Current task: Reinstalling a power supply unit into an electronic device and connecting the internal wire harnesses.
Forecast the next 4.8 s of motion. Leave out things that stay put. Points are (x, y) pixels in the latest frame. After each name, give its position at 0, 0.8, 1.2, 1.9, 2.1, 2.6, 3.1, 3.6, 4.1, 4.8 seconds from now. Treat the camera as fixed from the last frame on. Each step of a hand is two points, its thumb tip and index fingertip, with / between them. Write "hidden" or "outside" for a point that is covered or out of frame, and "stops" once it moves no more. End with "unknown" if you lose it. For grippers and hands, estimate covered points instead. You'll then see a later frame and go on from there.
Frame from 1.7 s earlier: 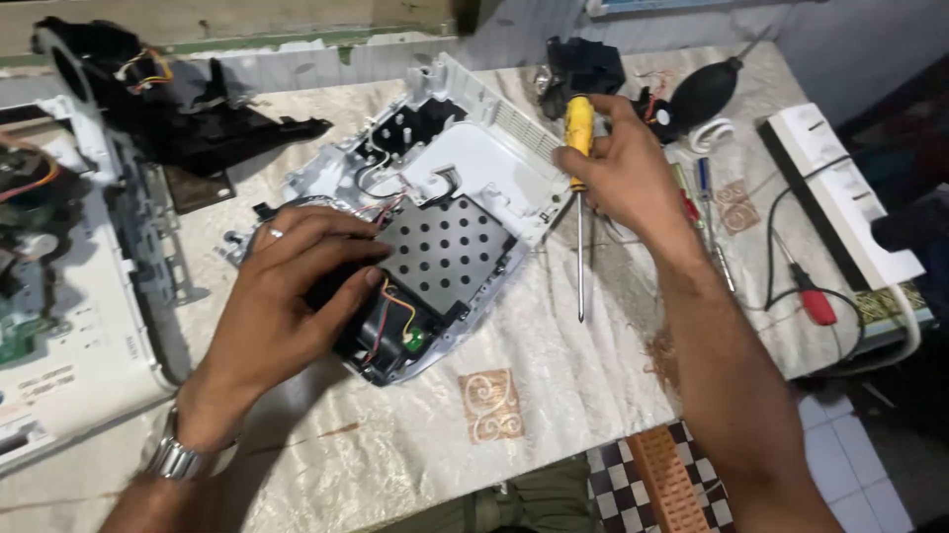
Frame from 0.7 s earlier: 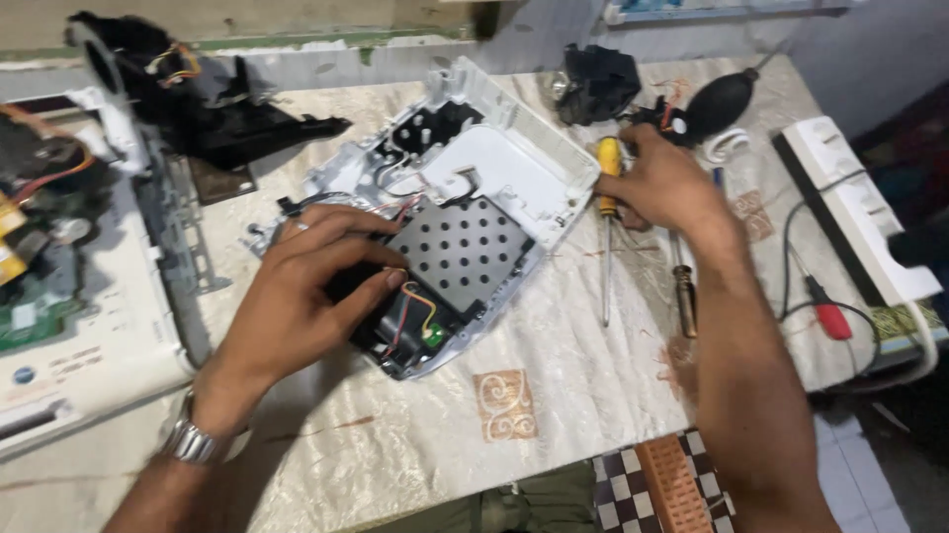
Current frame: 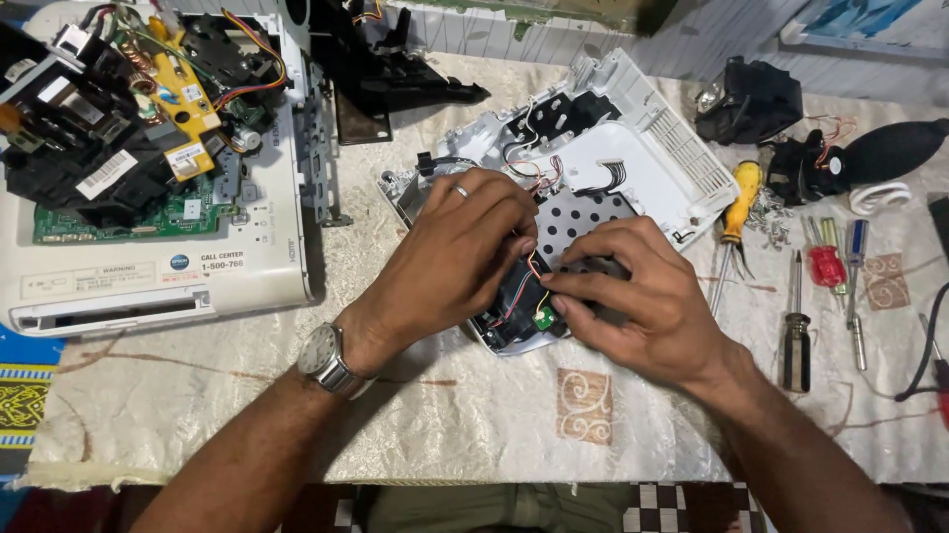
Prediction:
red, white and yellow wire harness: (531, 266) (536, 270) (548, 279) (543, 273) (542, 269) (545, 271) (549, 271) (535, 271) stops
left hand: (533, 240)/(527, 234) (542, 248)/(534, 238) (556, 263)/(556, 252) (549, 258)/(542, 244) (539, 249)/(533, 236) (548, 251)/(538, 240) (547, 250)/(538, 240) (534, 256)/(532, 238) (512, 261)/(523, 231) (534, 237)/(524, 232)
right hand: (552, 303)/(550, 281) (568, 292)/(559, 276) (563, 307)/(560, 277) (561, 298)/(565, 284) (559, 295)/(558, 285) (556, 294)/(555, 285) (559, 294)/(561, 285) (560, 295)/(555, 283) (561, 306)/(547, 283) (550, 314)/(542, 286)

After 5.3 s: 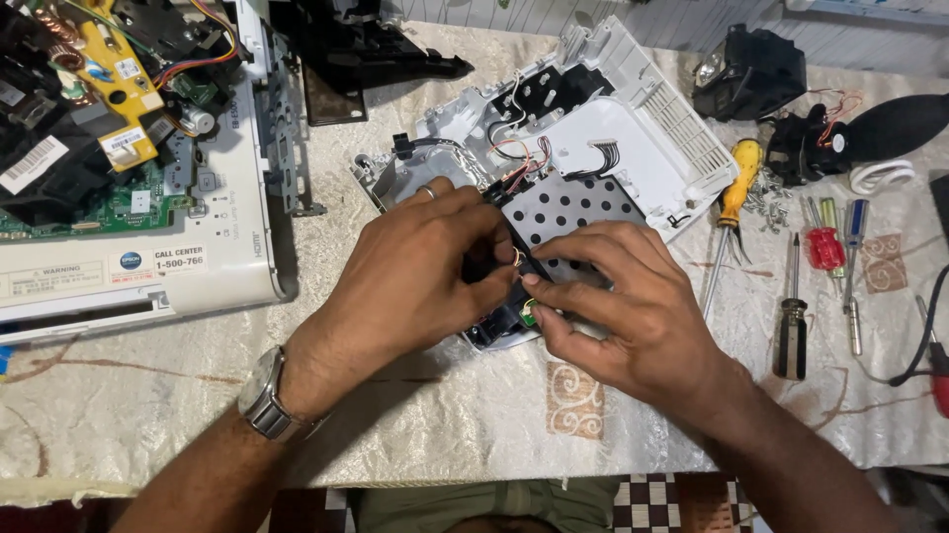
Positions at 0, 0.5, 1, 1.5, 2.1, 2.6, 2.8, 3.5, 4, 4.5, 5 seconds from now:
left hand: (511, 276)/(496, 259) (510, 276)/(504, 269) (503, 277)/(481, 278) (503, 275)/(466, 277) (501, 272)/(466, 274) (502, 277)/(471, 266) (499, 274)/(472, 270) (500, 289)/(477, 265) (502, 280)/(503, 261) (504, 271)/(500, 264) (505, 274)/(486, 257)
right hand: (534, 313)/(536, 290) (546, 267)/(535, 240) (536, 247)/(496, 253) (547, 257)/(498, 243) (543, 263)/(539, 251) (564, 260)/(581, 271) (565, 261)/(580, 273) (551, 273)/(560, 278) (534, 271)/(545, 282) (531, 269)/(542, 282) (540, 268)/(546, 270)

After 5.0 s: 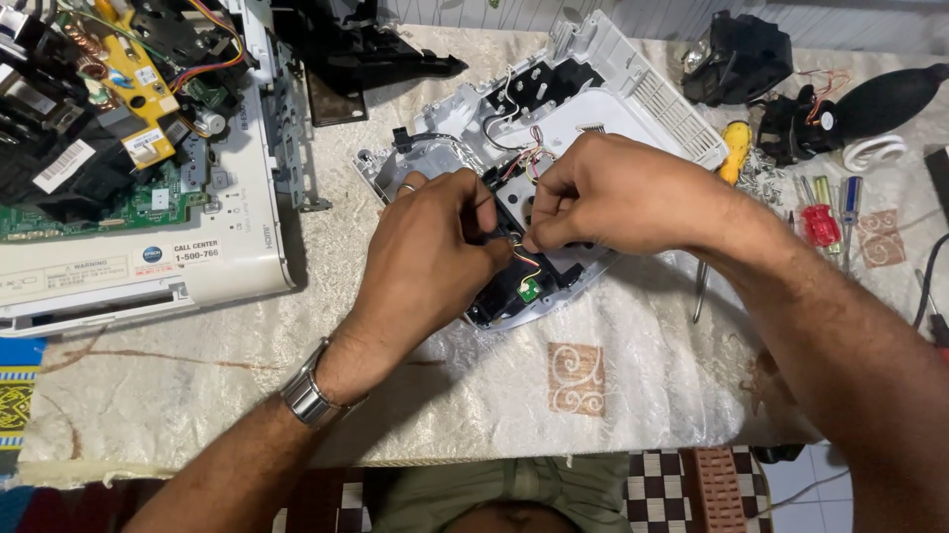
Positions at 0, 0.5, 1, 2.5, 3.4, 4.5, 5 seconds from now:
red, white and yellow wire harness: (519, 249) (523, 243) (527, 242) (505, 227) (489, 216) (489, 224) (499, 227)
left hand: (502, 253)/(483, 236) (503, 247)/(482, 242) (504, 255)/(488, 239) (486, 221)/(489, 212) (493, 239)/(495, 240) (474, 236)/(467, 245) (480, 227)/(468, 234)
right hand: (535, 245)/(541, 247) (555, 235)/(568, 238) (559, 240)/(565, 232) (511, 191)/(519, 194) (522, 189)/(522, 155) (517, 235)/(501, 226) (515, 233)/(500, 211)

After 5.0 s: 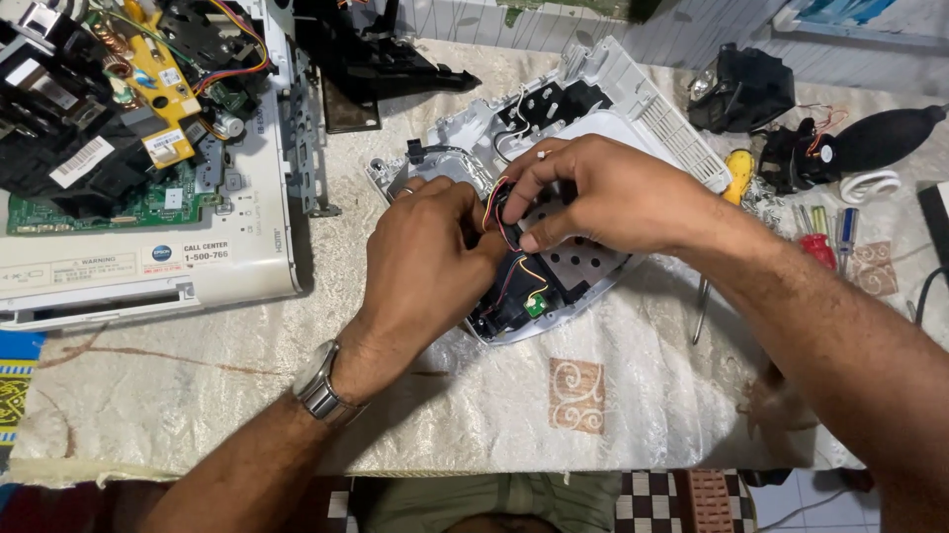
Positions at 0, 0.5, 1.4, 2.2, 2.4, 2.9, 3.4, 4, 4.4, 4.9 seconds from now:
red, white and yellow wire harness: (509, 241) (508, 241) (514, 249) (515, 247) (518, 251) (515, 230) (513, 246) (499, 228) (498, 222) (499, 215)
left hand: (489, 240)/(477, 246) (495, 242)/(473, 239) (509, 261)/(483, 259) (510, 259)/(489, 275) (496, 252)/(498, 254) (523, 242)/(495, 249) (500, 236)/(465, 248) (486, 188)/(470, 189) (502, 188)/(485, 171) (504, 190)/(485, 189)
right hand: (524, 248)/(510, 226) (526, 249)/(512, 229) (531, 244)/(507, 227) (541, 253)/(517, 228) (531, 247)/(514, 233) (541, 247)/(521, 231) (527, 253)/(518, 240) (513, 152)/(508, 95) (502, 184)/(472, 148) (519, 187)/(501, 164)

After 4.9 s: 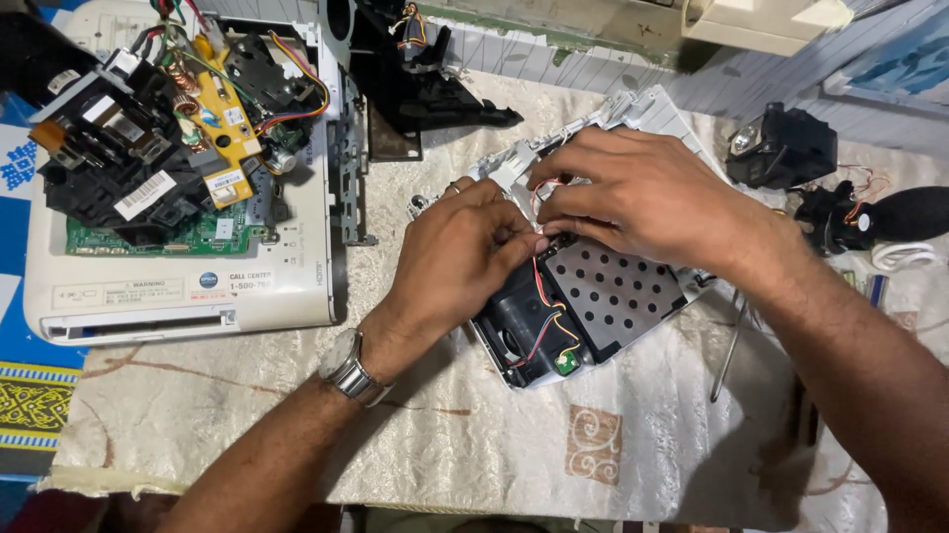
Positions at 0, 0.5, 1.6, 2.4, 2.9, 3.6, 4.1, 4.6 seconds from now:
left hand: (545, 242)/(525, 236) (526, 255)/(524, 251) (522, 280)/(531, 261) (507, 288)/(545, 273) (502, 290)/(543, 271) stops
right hand: (559, 238)/(543, 214) (551, 226)/(549, 211) (556, 233)/(562, 227) (595, 246)/(565, 233) (631, 249)/(572, 253) (580, 259)/(548, 259) (553, 252)/(544, 248) (576, 250)/(563, 238)

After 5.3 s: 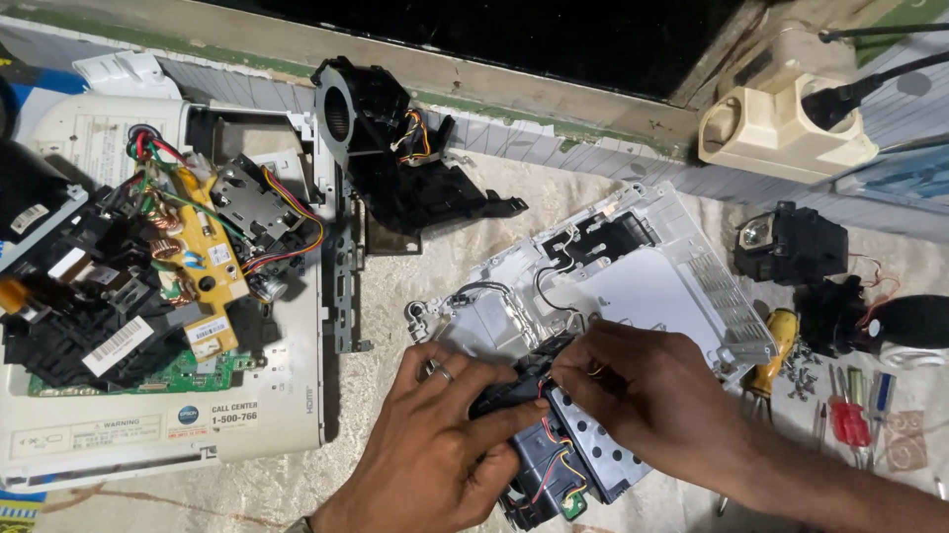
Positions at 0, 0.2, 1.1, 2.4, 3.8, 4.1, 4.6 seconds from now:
blue-handled screwdriver: (879, 413) (879, 413) (879, 413) (879, 413) (877, 411) (929, 406) (870, 436)
left hand: (505, 439)/(542, 410) (502, 437)/(540, 408) (501, 433)/(541, 408) (489, 420)/(539, 400) (494, 425)/(524, 395) (483, 422)/(537, 403) (513, 442)/(546, 418)
right hand: (561, 372)/(564, 385) (564, 368)/(556, 367) (564, 377)/(551, 367) (920, 419)/(906, 417) (875, 400)/(879, 416) (930, 407)/(928, 414) (854, 452)/(865, 416)

